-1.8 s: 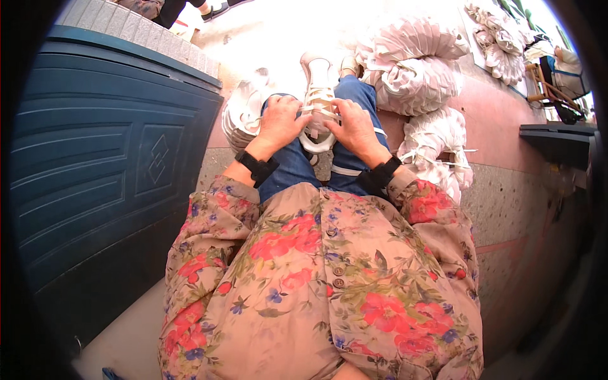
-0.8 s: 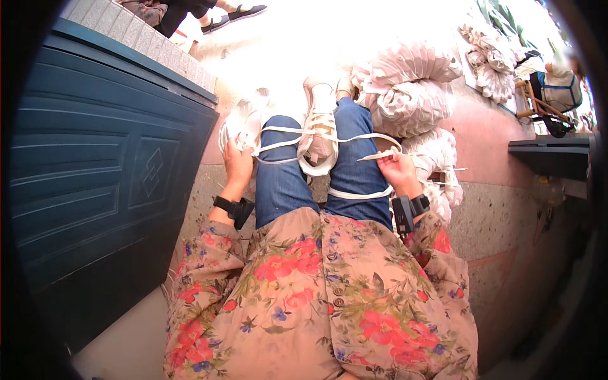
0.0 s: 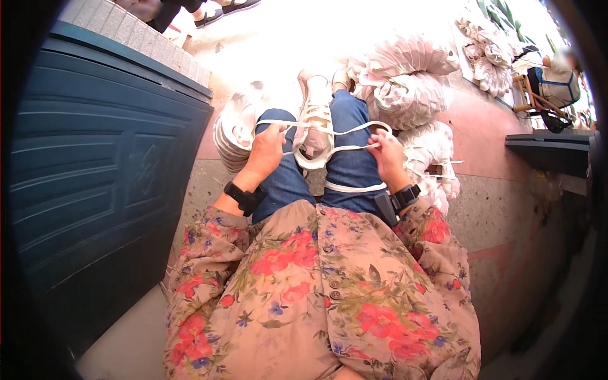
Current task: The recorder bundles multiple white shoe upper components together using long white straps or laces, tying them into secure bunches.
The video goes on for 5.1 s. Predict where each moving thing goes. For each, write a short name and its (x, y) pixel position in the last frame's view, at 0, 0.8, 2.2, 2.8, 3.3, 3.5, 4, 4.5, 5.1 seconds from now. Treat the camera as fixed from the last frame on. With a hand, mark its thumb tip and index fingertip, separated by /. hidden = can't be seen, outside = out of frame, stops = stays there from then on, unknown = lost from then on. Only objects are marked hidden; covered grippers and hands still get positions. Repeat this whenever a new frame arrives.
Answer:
white shoelace: (317, 126) (315, 124) (319, 119) (337, 119) (338, 104) (352, 115) (376, 138) (325, 126) (327, 131)
left hand: (283, 135)/(284, 130) (295, 135)/(293, 134) (301, 133)/(299, 126) (324, 123)/(322, 118) (345, 103)/(342, 91) (352, 113)/(350, 104) (340, 120)/(335, 115) (296, 104)/(299, 100) (328, 121)/(326, 120)
right hand: (376, 134)/(376, 128) (344, 152)/(344, 150) (337, 133)/(336, 127) (331, 136)/(336, 134) (327, 135)/(326, 125) (336, 147)/(333, 141) (537, 143)/(541, 137) (424, 102)/(418, 106) (328, 160)/(338, 154)

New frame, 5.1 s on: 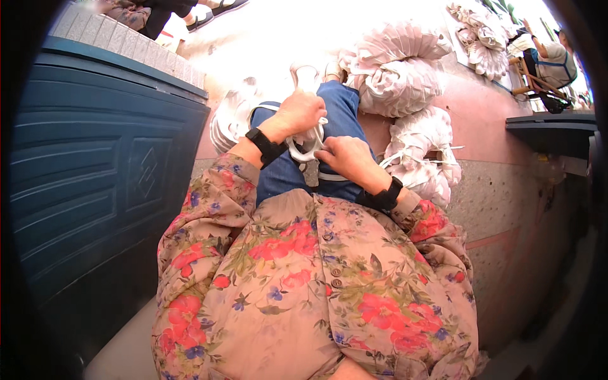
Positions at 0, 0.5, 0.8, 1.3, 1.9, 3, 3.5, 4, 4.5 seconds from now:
white shoelace: (320, 122) (307, 105) (305, 107) (304, 104) (306, 112) (308, 115) (305, 114) (304, 111) (309, 110)
left hand: (320, 111)/(319, 110) (284, 113)/(288, 109) (284, 109)/(286, 108) (275, 116)/(276, 111) (292, 113)/(290, 111) (215, 100)/(223, 100) (280, 127)/(278, 124) (289, 126)/(289, 125) (300, 119)/(296, 121)
right hand: (322, 149)/(332, 143) (304, 123)/(305, 118) (307, 124)/(308, 121) (304, 123)/(305, 119) (448, 36)/(442, 59) (342, 134)/(337, 130) (328, 128)/(330, 128) (324, 128)/(324, 127) (328, 124)/(332, 127)

